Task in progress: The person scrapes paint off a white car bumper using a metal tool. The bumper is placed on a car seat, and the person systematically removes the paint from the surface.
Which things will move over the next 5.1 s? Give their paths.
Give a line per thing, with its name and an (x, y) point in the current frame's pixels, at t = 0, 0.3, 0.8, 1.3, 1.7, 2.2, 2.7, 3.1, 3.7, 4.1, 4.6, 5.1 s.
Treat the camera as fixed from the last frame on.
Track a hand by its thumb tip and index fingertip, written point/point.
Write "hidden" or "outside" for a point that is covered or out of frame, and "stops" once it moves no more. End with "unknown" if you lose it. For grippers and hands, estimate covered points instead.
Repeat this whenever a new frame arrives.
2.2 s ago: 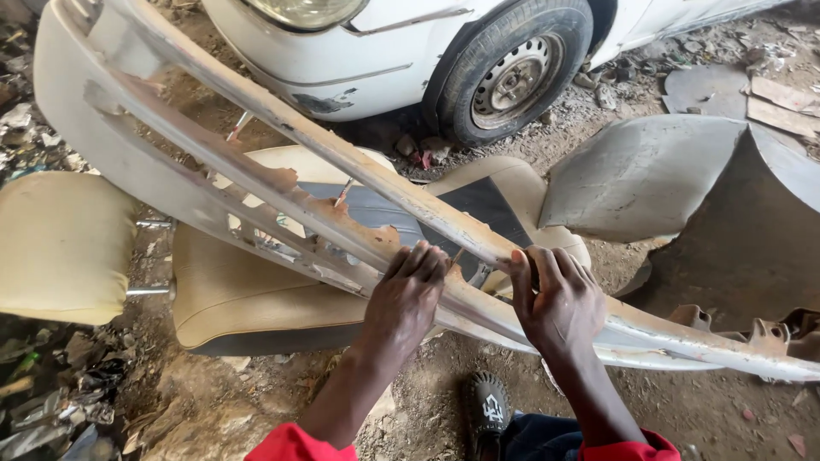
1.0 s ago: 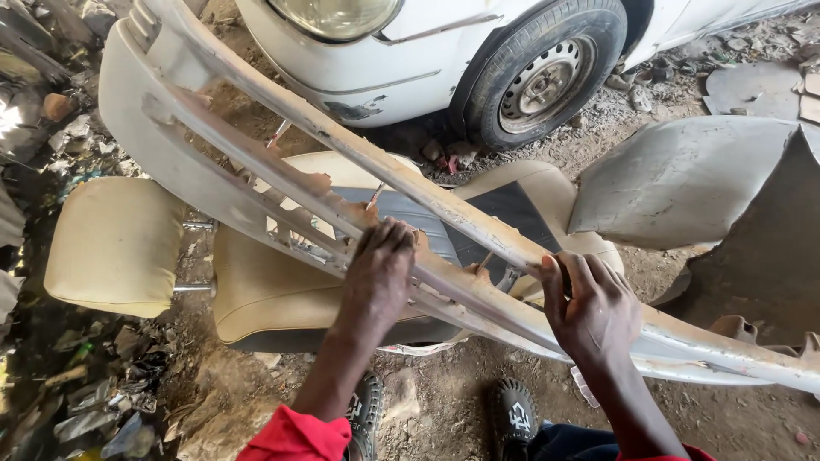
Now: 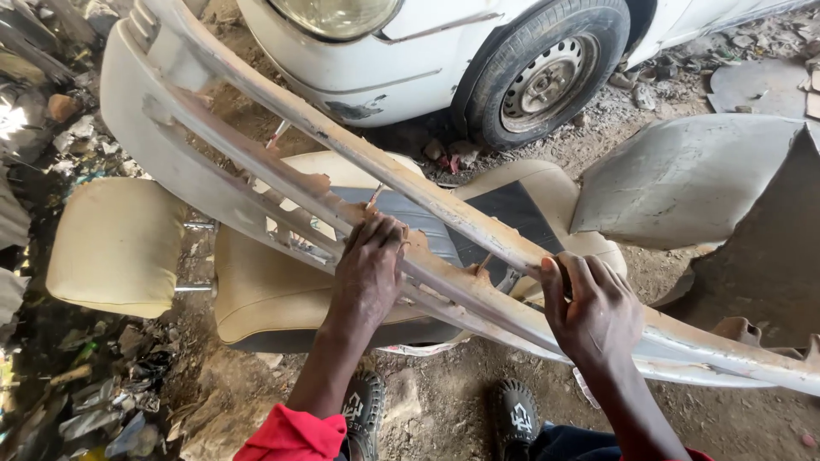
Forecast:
small reddish-brown scraping piece: (400, 228) (396, 229) (389, 231) (365, 217) (370, 224) (373, 223) (372, 220) (382, 216) (373, 216) (376, 219) (380, 214) (380, 213)
left hand: (399, 263)/(405, 243) (398, 262)/(401, 245) (379, 245)/(389, 232) (363, 249)/(362, 229) (344, 245)/(361, 213) (358, 251)/(364, 229) (356, 242)/(380, 227) (363, 239)/(382, 219) (355, 241)/(377, 223) (349, 245)/(378, 224) (352, 241)/(384, 217) (354, 241)/(387, 217)

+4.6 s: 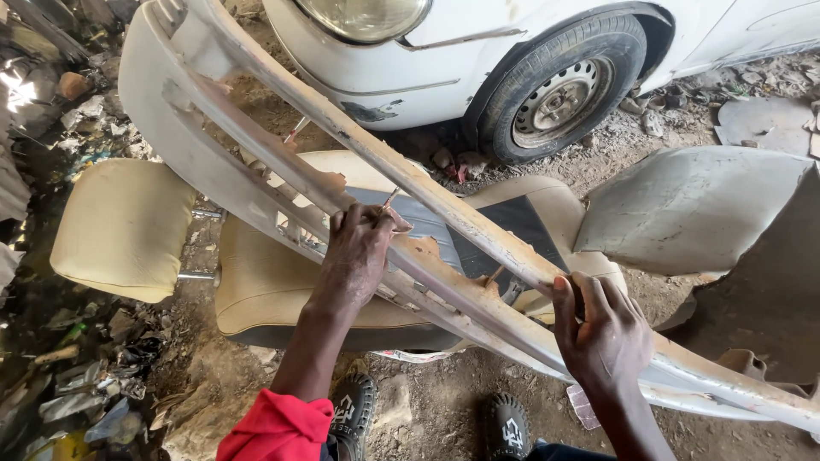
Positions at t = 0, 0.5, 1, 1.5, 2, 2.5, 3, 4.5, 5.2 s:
small reddish-brown scraping piece: (396, 220) (396, 220) (393, 224) (387, 222) (398, 221) (395, 227) (393, 229) (393, 229) (413, 241)
left hand: (366, 246)/(400, 224) (368, 246)/(403, 224) (377, 245)/(403, 223) (376, 256)/(389, 227) (376, 249)/(404, 226) (377, 261)/(395, 232) (370, 256)/(402, 231) (375, 257)/(399, 235) (392, 269)/(410, 246)

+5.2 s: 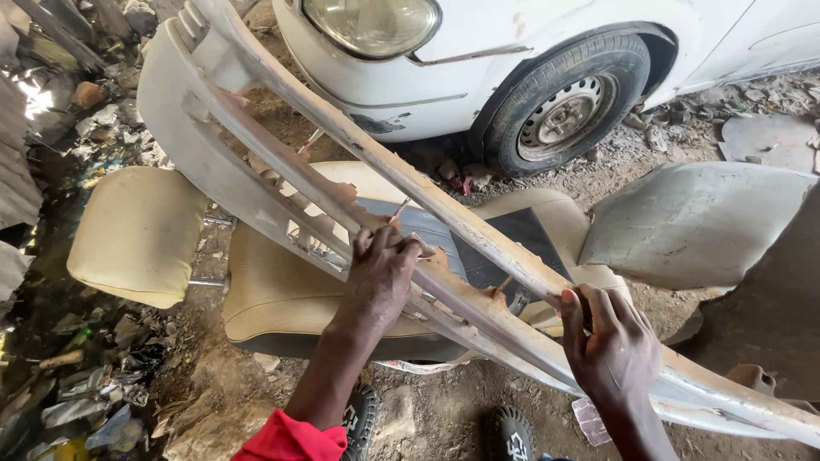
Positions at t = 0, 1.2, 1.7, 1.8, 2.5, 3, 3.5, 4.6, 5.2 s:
white car bumper: (466, 300) (471, 298) (472, 300) (473, 302) (471, 300) (470, 301) (475, 298) (475, 305) (488, 308)
small reddish-brown scraping piece: (420, 247) (448, 261) (453, 264) (455, 281) (451, 265) (454, 283) (464, 277) (482, 297) (482, 311)
left hand: (400, 274)/(418, 252) (434, 290)/(450, 265) (441, 293)/(456, 266) (454, 300)/(455, 277) (444, 287)/(457, 266) (441, 303)/(448, 267) (441, 301)/(466, 281) (450, 324)/(475, 295) (460, 330)/(480, 311)

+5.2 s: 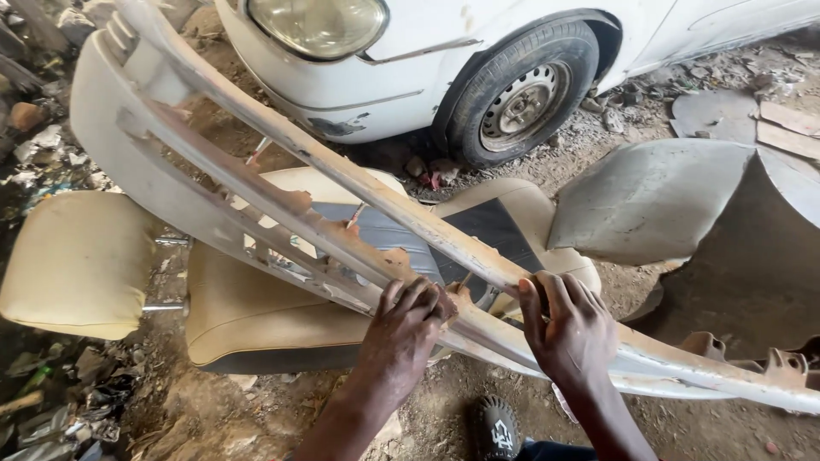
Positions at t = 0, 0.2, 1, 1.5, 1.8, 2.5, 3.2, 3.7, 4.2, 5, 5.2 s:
white car bumper: (448, 305) (453, 311) (450, 302) (437, 304) (432, 297) stops
small reddish-brown scraping piece: (446, 307) (453, 299) (463, 302) (440, 299) (409, 262) (364, 236) (332, 221) (327, 216) (310, 205) (316, 211) (318, 211)
left hand: (426, 329)/(444, 308) (418, 323)/(453, 308) (450, 338)/(465, 305) (422, 334)/(439, 304) (405, 301)/(419, 276) (366, 262)/(376, 240) (331, 245)/(324, 221) (329, 250)/(325, 220) (314, 222)/(315, 209) (309, 233)/(310, 214) (325, 232)/(323, 208)

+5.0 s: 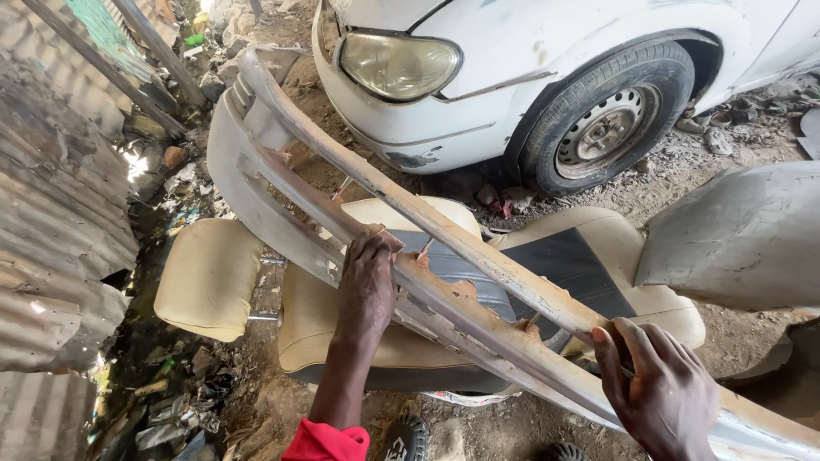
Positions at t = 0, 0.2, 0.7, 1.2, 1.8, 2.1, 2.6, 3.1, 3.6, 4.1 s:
white car bumper: (491, 328) (494, 328) (498, 334) (494, 331) (493, 332) (494, 332) (506, 335) (496, 332) (481, 324) (484, 325)
left hand: (384, 261)/(385, 244) (398, 261)/(397, 239) (369, 260)/(384, 245) (360, 244)/(374, 247) (374, 245)/(377, 249) (368, 251)/(367, 254) (390, 244)/(398, 232) (388, 244)/(387, 234) (395, 277)/(387, 239) (389, 252)/(389, 236)
right hand: (600, 328)/(610, 328) (603, 331)/(610, 332) (601, 333)/(612, 346) (602, 331)/(611, 335) (602, 331)/(609, 334) (603, 330)/(608, 333) (602, 328)/(607, 335) (545, 288)/(566, 317) (498, 284)/(528, 292) (501, 291)/(534, 300)

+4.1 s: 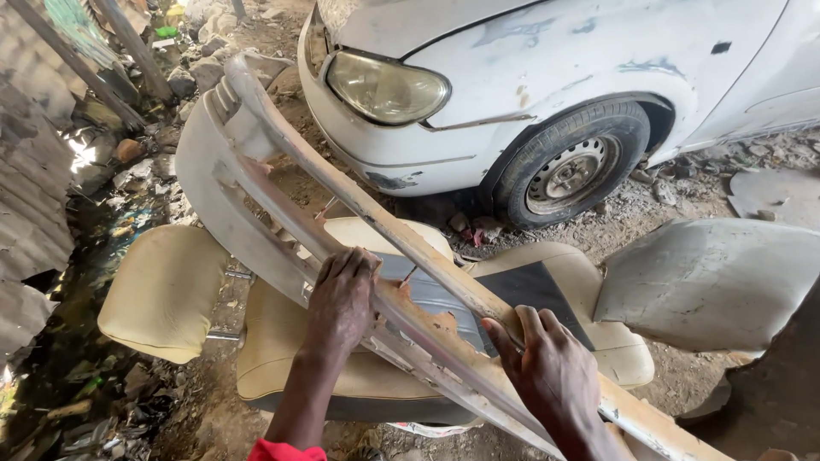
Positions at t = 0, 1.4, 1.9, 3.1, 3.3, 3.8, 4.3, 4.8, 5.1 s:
white car bumper: (468, 361) (474, 360) (489, 354) (474, 353) stops
small reddish-brown scraping piece: (370, 261) (380, 267) (397, 288) (385, 270) (387, 270) (400, 270) stops
left hand: (373, 278)/(373, 261) (378, 294)/(387, 281) (380, 312)/(408, 285) (376, 276)/(376, 269) (381, 279)/(376, 262) (396, 282)/(393, 260) (394, 281)/(394, 261) (397, 284)/(398, 269) (396, 286)/(399, 270)
right hand: (486, 327)/(517, 338) (489, 326)/(522, 336) (496, 323)/(524, 321) (492, 324)/(520, 315) stops

